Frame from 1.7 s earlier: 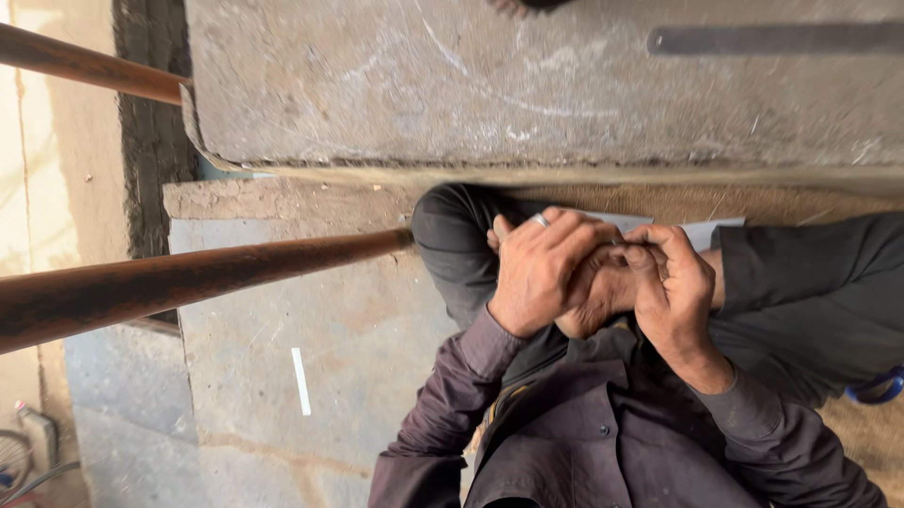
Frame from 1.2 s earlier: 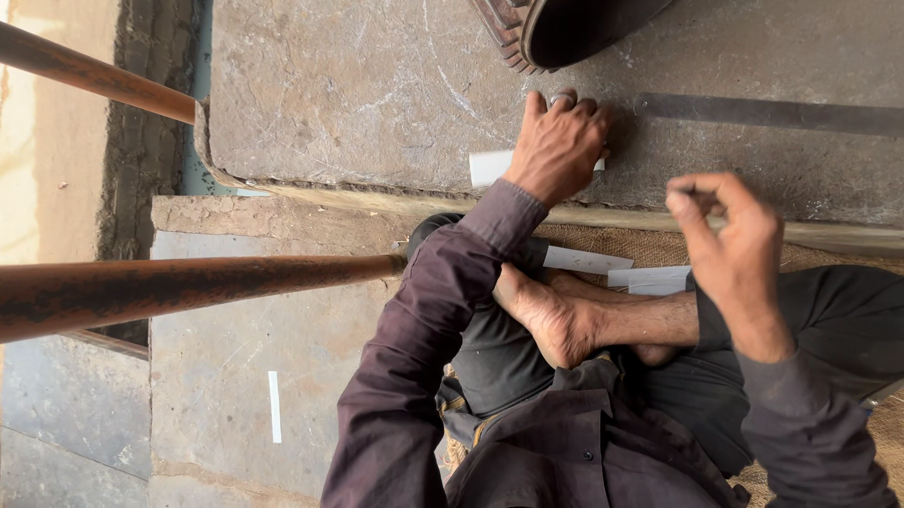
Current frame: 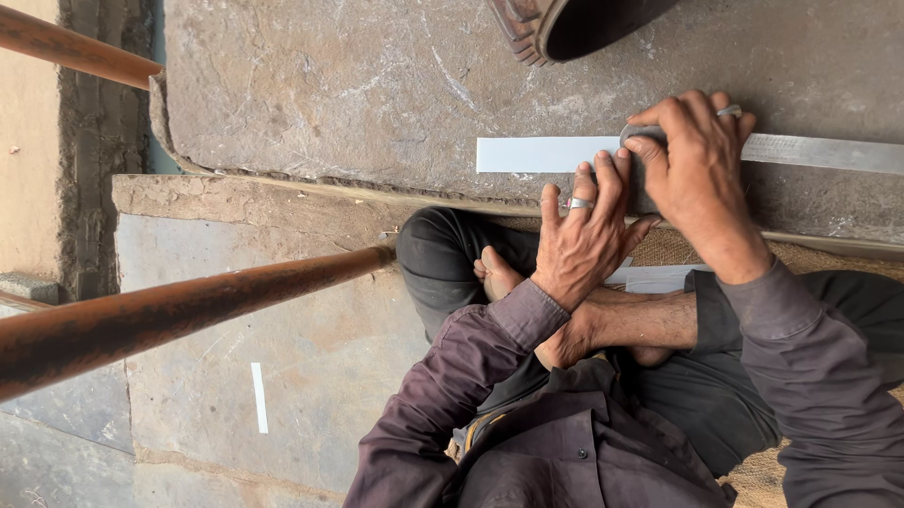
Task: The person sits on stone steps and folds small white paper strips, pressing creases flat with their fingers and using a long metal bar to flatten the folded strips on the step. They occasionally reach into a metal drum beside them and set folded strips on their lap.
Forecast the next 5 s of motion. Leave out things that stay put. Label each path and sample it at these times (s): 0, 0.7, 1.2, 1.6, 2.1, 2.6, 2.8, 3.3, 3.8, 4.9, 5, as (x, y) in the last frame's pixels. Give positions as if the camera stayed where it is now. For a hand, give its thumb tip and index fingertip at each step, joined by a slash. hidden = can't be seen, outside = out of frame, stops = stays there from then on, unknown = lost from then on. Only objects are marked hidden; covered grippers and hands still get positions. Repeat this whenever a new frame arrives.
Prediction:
white paper strip: (548, 155) (547, 152) (547, 154) (551, 154) (556, 226) (630, 303) (634, 297) (616, 302) (672, 154) (741, 44) (739, 42)
long steel ruler: (777, 150) (794, 149) (771, 154) (776, 175) (811, 139) stops
left hand: (649, 220)/(620, 154) (648, 220)/(614, 148) (621, 218)/(607, 158) (622, 215)/(610, 155) (615, 264)/(618, 240) (616, 293)/(612, 268) (637, 330)/(629, 279) (606, 319)/(608, 288) (571, 191)/(564, 146) (552, 111)/(542, 89) (552, 112)/(540, 88)
right hand: (626, 135)/(640, 127) (617, 127)/(629, 113) (618, 147)/(632, 139) (619, 179)/(628, 163) (683, 173)/(695, 168) (654, 301)/(651, 290) (643, 305)/(641, 295) (612, 326)/(625, 290) (651, 162)/(670, 130) outside outside

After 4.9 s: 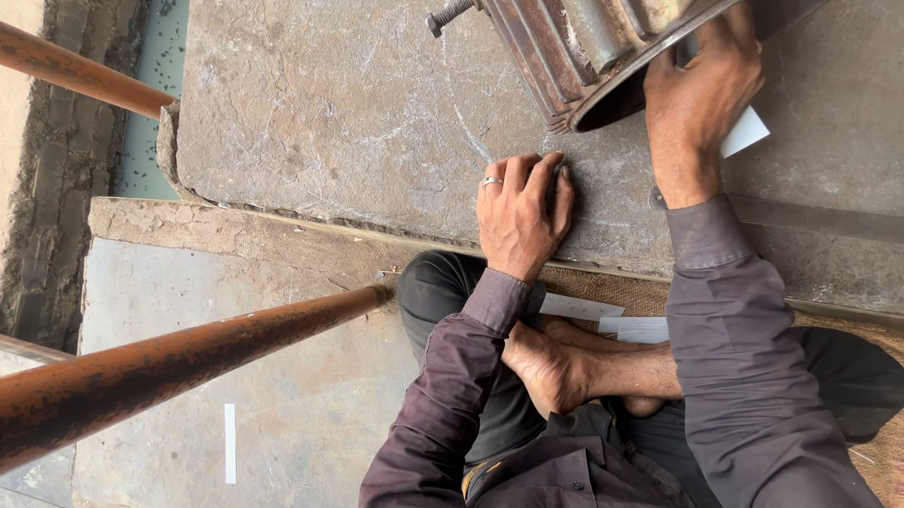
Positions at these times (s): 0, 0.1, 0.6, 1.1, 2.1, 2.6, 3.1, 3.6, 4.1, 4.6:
white paper strip: (743, 131) (741, 129) (725, 131) (682, 62) (684, 56) (680, 41) hidden hidden hidden hidden
right hand: (663, 14)/outside (657, 9)/outside (648, 34)/outside (660, 62)/(689, 25) (664, 51)/(708, 21) (663, 36)/outside (662, 39)/outside (609, 117)/(667, 42) (608, 122)/(665, 59) (607, 117)/(664, 52)

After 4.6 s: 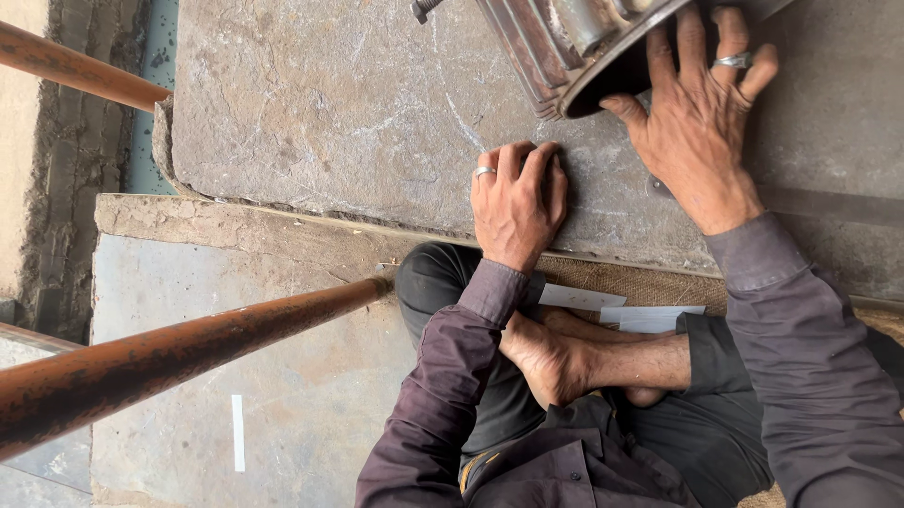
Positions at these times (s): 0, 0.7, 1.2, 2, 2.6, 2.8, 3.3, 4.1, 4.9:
white paper strip: (582, 298) (582, 298) (582, 298) (617, 346) (623, 362) (614, 356) (626, 356) (609, 348) (610, 392)
left hand: (558, 165)/(551, 143) (557, 166)/(551, 142) (555, 168)/(549, 145) (602, 349)/(608, 328) (616, 336)/(620, 335) (607, 328)/(612, 326) (618, 344)/(622, 339) (587, 322)/(595, 322) (619, 359)/(624, 344)
right hand: (599, 101)/(659, 31) (601, 101)/(660, 22) (594, 312)/(597, 279) (639, 359)/(640, 361) (625, 358)/(626, 361) (620, 379)/(618, 375) (630, 354)/(617, 349) (644, 393)/(630, 370) (642, 356)/(641, 342)

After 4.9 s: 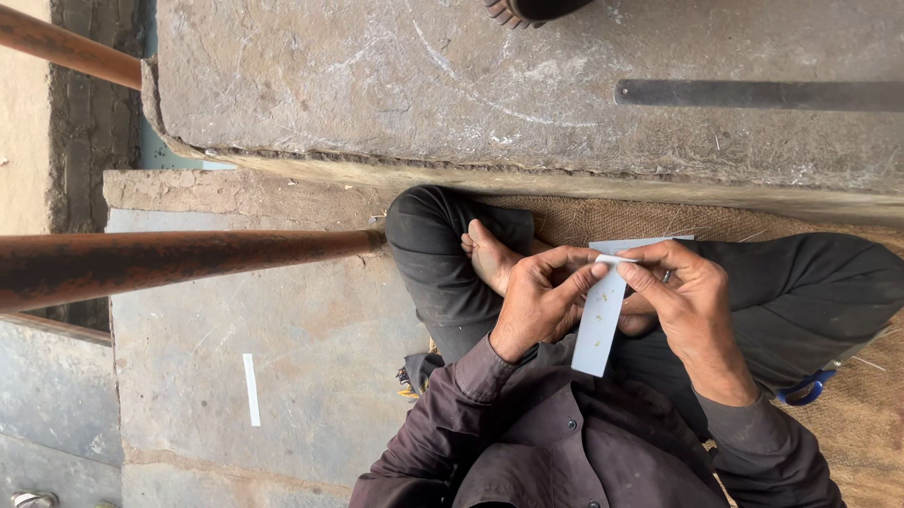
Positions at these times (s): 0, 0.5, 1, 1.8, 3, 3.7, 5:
right hand: (623, 268)/(622, 255) (618, 276)/(617, 264) (620, 275)/(619, 265) (623, 274)/(624, 253) (615, 272)/(615, 262) (615, 276)/(615, 272) (613, 272)/(613, 264)

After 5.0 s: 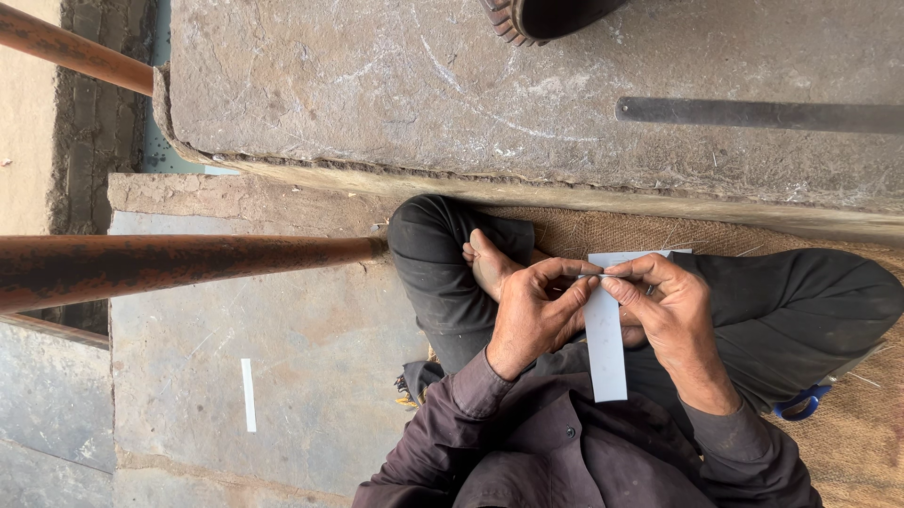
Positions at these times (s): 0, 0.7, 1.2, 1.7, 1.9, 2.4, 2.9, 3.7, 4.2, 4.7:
white paper strip: (605, 337) (604, 334) (602, 332) (602, 334) (602, 334) (600, 333) (651, 348) (601, 341) (602, 333) (597, 335)
right hand: (612, 284)/(612, 276) (612, 281)/(613, 273) (613, 283)/(613, 274) (613, 282)/(612, 275) (613, 283)/(612, 274) (612, 283)/(613, 274) (614, 291)/(595, 258) (609, 288)/(610, 281) (613, 288)/(612, 278) (610, 290)/(608, 274)

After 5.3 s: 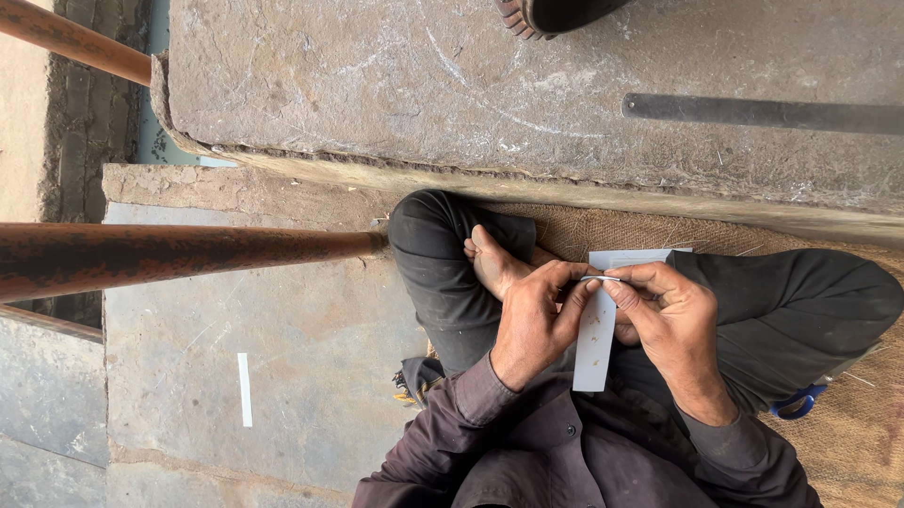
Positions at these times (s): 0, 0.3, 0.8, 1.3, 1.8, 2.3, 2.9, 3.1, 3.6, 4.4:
white paper strip: (595, 334) (591, 335) (589, 333) (582, 330) (586, 287) (598, 317) (598, 329) (599, 338) (596, 339) (586, 332)
left hand: (596, 285)/(591, 271) (598, 287)/(594, 274) (591, 292)/(591, 275) (590, 292)/(591, 278) (549, 258)/(552, 249) (592, 292)/(596, 274) (591, 283)/(594, 268) (594, 283)/(595, 273) stops
right hand: (611, 285)/(611, 276) (617, 286)/(614, 276) (620, 292)/(612, 282) (611, 296)/(611, 290) (604, 320)/(598, 308) (620, 291)/(616, 259) (613, 282)/(612, 274) (612, 286)/(609, 277) (613, 290)/(609, 272) (610, 294)/(608, 283)

